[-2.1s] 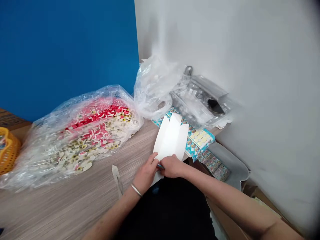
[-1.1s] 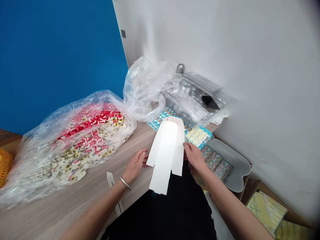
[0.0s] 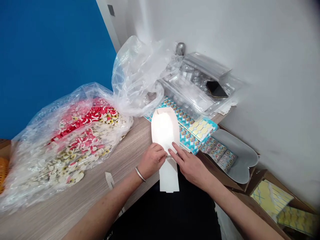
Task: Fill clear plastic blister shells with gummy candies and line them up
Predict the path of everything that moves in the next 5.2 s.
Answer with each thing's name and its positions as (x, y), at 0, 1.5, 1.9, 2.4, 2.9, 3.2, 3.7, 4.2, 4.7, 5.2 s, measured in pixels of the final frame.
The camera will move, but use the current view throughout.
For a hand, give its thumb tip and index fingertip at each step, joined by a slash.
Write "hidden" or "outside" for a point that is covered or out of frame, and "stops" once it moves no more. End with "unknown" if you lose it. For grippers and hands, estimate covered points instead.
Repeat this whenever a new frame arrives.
white boat-shaped cardboard tray: (166, 137) (164, 135) (163, 135) (166, 136) (167, 135) (168, 135) (168, 137) (137, 165) (145, 164) (149, 171)
left hand: (166, 156)/(167, 158) (157, 164)/(161, 167) (157, 159)/(160, 146) (159, 164)/(165, 160) (158, 162)/(162, 156) (157, 162)/(160, 155) (154, 161)/(158, 153) (107, 175)/(124, 170) (150, 136)/(155, 130) (158, 136)/(159, 133)

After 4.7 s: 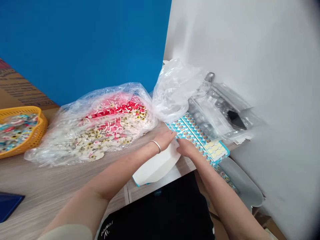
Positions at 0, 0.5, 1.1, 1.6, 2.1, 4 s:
white boat-shaped cardboard tray: (158, 164) (159, 172) (156, 166) (102, 195) (95, 207) (84, 191)
orange plastic basket: (19, 131) (19, 131) (19, 131) (19, 131) (19, 131) outside
left hand: (170, 140)/(175, 136) (176, 143)/(177, 141) (140, 143)/(141, 133) (20, 222)/(46, 201) outside/(29, 202) outside
right hand: (179, 149)/(176, 144) (180, 147)/(176, 145) (179, 149)/(178, 149) (129, 176)/(143, 180) (76, 192)/(61, 191) (110, 169)/(110, 169)

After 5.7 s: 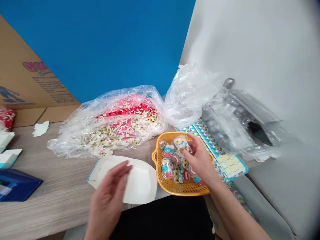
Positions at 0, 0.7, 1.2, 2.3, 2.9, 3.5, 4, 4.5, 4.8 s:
stack of clear gummy blister packs: (182, 146) (158, 161) (179, 156) (170, 155) (172, 151) (160, 146) (156, 145) (148, 144) (149, 145)
right hand: (183, 148)/(186, 135) (169, 153)/(167, 152) (190, 151)/(186, 150) (177, 153)/(171, 150) (178, 139)/(179, 142) (174, 147)/(173, 147) (166, 138)/(165, 140) (163, 146)/(163, 143) (165, 138)/(170, 139)

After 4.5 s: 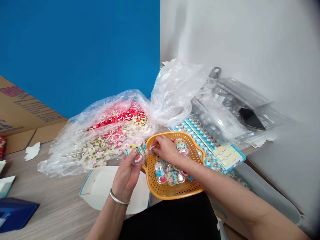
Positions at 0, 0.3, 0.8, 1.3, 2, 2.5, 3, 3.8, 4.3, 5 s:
white boat-shaped cardboard tray: (115, 190) (115, 190) (115, 190) (115, 190) (115, 190) (127, 188) (129, 181) (129, 181) (129, 183) (125, 185)
stack of clear gummy blister packs: (135, 151) (135, 153) (134, 154) (124, 173) (99, 192) (107, 189) (101, 189) (103, 191) (104, 190) (103, 188)
left hand: (138, 149)/(138, 145) (138, 148)/(138, 146) (137, 151)/(137, 150) (122, 173)/(126, 163) (93, 191)/(101, 180) (90, 186)/(91, 177) (90, 191)/(92, 182) (90, 189)/(93, 180) (91, 187)/(94, 179) (90, 188)/(91, 178)
right hand: (155, 150)/(155, 146) (154, 142)/(158, 142) (163, 156)/(161, 151) (140, 161)/(139, 164) (92, 195)/(108, 170) (97, 188)/(112, 174) (98, 193)/(108, 175) (108, 187)/(117, 173) (113, 186)/(114, 177) (107, 189)/(114, 178)

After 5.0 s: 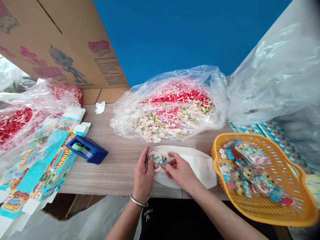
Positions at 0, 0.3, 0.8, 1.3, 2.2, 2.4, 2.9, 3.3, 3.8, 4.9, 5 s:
stack of clear gummy blister packs: (159, 161) (159, 163) (157, 160) (155, 160) (155, 158) (152, 160) (153, 160) (152, 160) (155, 160) (161, 164) (163, 165)
left hand: (151, 156)/(148, 147) (150, 157)/(149, 148) (158, 162)/(156, 149) (159, 163)/(157, 153) (157, 160)/(154, 146) (157, 160)/(151, 146) (154, 157)/(147, 145) (151, 156)/(146, 145) (155, 157)/(153, 147) (163, 161)/(159, 147) (162, 162)/(157, 147)
right hand: (164, 164)/(167, 155) (165, 167)/(164, 161) (162, 164)/(161, 157) (164, 165)/(160, 155) (163, 163)/(156, 152) (171, 172)/(163, 165) (188, 235)/(181, 228) outside/(180, 232) (264, 195)/(251, 195) (272, 168)/(271, 168) (269, 168)/(269, 168)

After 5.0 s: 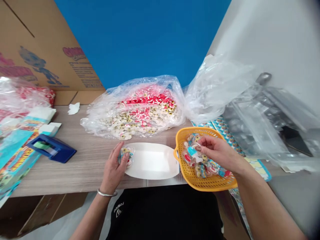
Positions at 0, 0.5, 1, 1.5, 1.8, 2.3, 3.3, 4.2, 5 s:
stack of clear gummy blister packs: (193, 153) (171, 153) (169, 160) (170, 165) (174, 157) (188, 147) (195, 149) (197, 148) (208, 155)
left hand: (125, 154)/(122, 142) (171, 166)/(164, 143) (168, 156)/(168, 153) (169, 161)/(170, 159) (175, 159)/(172, 148) (189, 145)/(187, 139) (205, 143)/(201, 140) (206, 141)/(201, 136) (212, 142)/(211, 142)
right hand: (194, 147)/(198, 149) (177, 149)/(180, 150) (177, 167)/(171, 168) (171, 167)/(172, 157) (176, 159)/(176, 153) (207, 142)/(206, 137) (211, 148)/(207, 147) (206, 147)/(204, 144) (215, 144)/(207, 142)

